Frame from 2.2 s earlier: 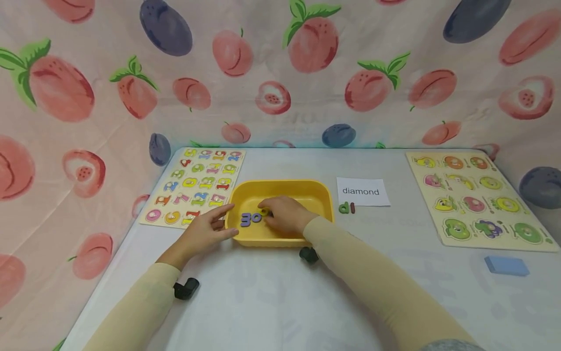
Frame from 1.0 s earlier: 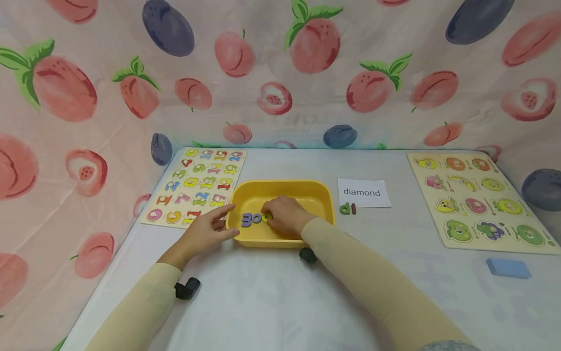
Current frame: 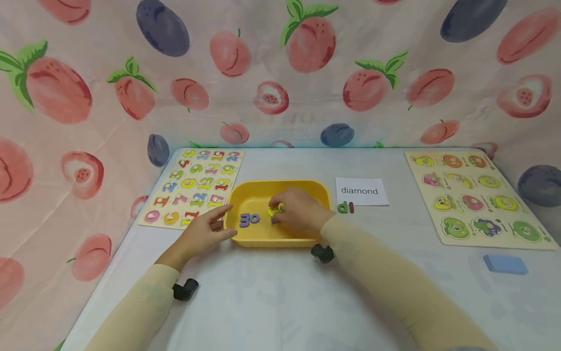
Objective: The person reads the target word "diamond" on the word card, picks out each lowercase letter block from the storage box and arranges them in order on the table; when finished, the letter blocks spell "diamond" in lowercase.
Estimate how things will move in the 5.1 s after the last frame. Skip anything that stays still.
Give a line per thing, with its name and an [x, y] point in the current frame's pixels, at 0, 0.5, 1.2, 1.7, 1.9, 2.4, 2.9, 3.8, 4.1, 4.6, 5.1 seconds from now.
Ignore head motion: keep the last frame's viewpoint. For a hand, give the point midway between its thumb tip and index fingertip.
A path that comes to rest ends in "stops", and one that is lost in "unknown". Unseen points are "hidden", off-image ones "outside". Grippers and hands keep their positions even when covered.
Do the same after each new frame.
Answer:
yellow letter a block: [280, 207] [290, 202] [333, 194] [353, 202] [357, 204] stops
right hand: [273, 214] [292, 202] [335, 195] [355, 203] [359, 203] [362, 205] [360, 206] [359, 206] [359, 207] [360, 203] [336, 191]

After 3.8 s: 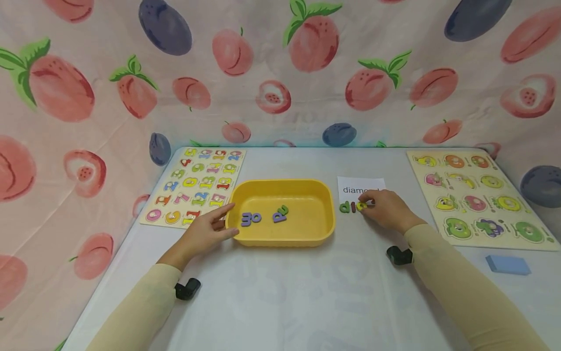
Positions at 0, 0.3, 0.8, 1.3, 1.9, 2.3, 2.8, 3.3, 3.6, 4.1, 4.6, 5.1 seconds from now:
right hand: [361, 206] [361, 207] [362, 203] [339, 191] [283, 211] [259, 220] [252, 221] [250, 223] [250, 221] [251, 223] [252, 221] [255, 220]

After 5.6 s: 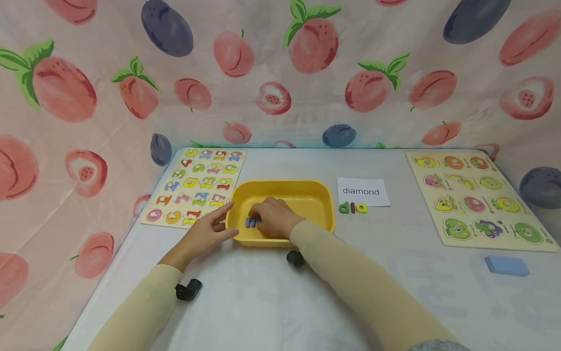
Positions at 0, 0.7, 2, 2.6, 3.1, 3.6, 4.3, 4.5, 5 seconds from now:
purple letter m block: [252, 222] [266, 212] [370, 193] [376, 204] stops
right hand: [256, 219] [270, 212] [372, 192] [380, 201] [378, 207] [377, 208] [365, 205] [362, 205] [332, 200]

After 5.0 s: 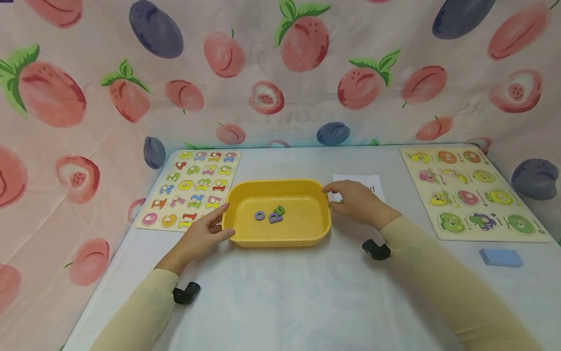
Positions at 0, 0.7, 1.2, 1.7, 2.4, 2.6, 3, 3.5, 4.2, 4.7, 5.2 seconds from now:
purple letter o block: [259, 215] [259, 215] [260, 216] [261, 219] [261, 222] [266, 213] [296, 201] [333, 191] [377, 201] [384, 204] [385, 204]
right hand: [327, 198] [267, 215] [261, 221] [261, 222] [259, 221] [264, 215] [294, 202] [332, 190] [377, 199] [381, 202] [380, 202]

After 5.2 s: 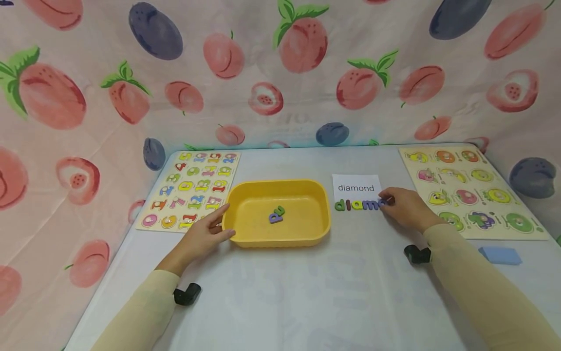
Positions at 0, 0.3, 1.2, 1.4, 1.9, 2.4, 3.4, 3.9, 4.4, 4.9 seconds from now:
right hand: [380, 202] [380, 203] [371, 198] [362, 193] [309, 201] [283, 213] [284, 215] [284, 215] stops

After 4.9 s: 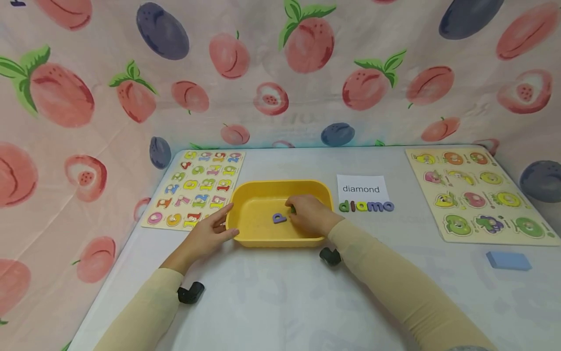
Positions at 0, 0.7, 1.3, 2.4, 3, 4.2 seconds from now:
green letter n block: [292, 214] [294, 210] [289, 212] [289, 205] [338, 187] [401, 206]
right hand: [288, 211] [291, 209] [290, 208] [291, 205] [339, 188] [401, 204]

